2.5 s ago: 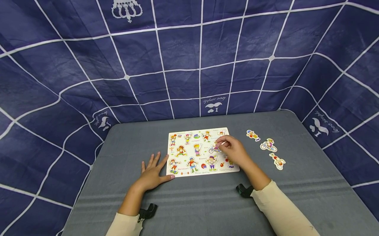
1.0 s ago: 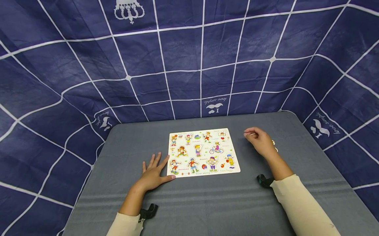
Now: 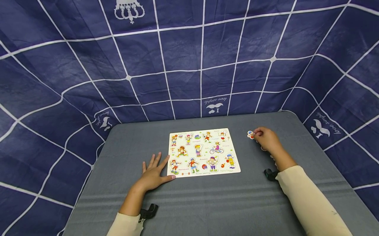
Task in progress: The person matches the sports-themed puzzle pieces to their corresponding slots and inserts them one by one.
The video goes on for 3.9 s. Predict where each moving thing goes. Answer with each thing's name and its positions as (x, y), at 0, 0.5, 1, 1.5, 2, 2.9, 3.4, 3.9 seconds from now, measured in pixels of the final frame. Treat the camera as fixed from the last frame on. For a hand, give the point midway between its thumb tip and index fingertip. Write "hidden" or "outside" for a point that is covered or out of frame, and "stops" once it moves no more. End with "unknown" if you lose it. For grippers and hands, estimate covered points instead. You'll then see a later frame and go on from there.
blue-capped table tennis player puzzle piece: (253, 136) (253, 135) (253, 136) (254, 136) (254, 134) (250, 136) (247, 139) (243, 144)
right hand: (255, 135) (255, 136) (256, 137) (255, 137) (255, 136) (252, 138) (249, 141) (244, 146)

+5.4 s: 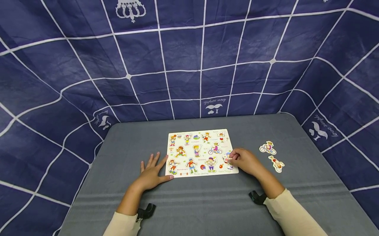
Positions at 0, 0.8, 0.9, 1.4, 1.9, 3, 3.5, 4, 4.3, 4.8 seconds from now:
right hand: (229, 161) (228, 163) (228, 163) (228, 162) (229, 157) (240, 144) (251, 146) (263, 149) (270, 152) (277, 159)

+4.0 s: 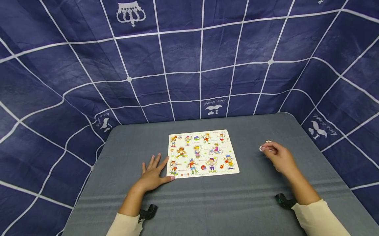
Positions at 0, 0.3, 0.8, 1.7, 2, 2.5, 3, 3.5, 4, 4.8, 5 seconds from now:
red-shirted athlete puzzle piece: (277, 163) (277, 163) (277, 163) (276, 163) (276, 162) (275, 157) (273, 155) (266, 151) (258, 148) (245, 142) (242, 140)
right hand: (263, 149) (270, 152) (277, 158) (277, 163) (278, 162) (277, 159) (273, 157) (266, 153) (259, 149) (246, 144) (243, 142)

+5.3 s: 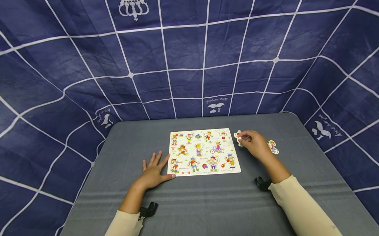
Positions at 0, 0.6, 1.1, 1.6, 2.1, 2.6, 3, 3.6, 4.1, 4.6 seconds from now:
red-shirted athlete puzzle piece: (239, 138) (230, 135) (225, 135) stops
right hand: (239, 140) (229, 136) (224, 135) (222, 136) (222, 137) (222, 135) (226, 131) (229, 131) (235, 132) (245, 133)

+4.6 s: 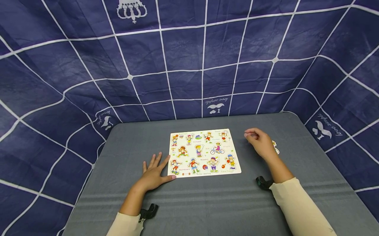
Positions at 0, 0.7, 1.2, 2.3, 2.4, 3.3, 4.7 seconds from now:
cyclist puzzle piece: (274, 146) (274, 146) (274, 146) (270, 147) (270, 147) (269, 146) (248, 148)
right hand: (245, 133) (259, 138) (268, 143) (271, 148) (271, 148) (271, 147) (248, 149)

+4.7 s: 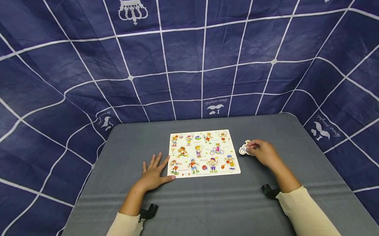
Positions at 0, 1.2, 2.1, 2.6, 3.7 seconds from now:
cyclist puzzle piece: (248, 148) (228, 148) (219, 149) stops
right hand: (248, 149) (228, 148) (217, 149) stops

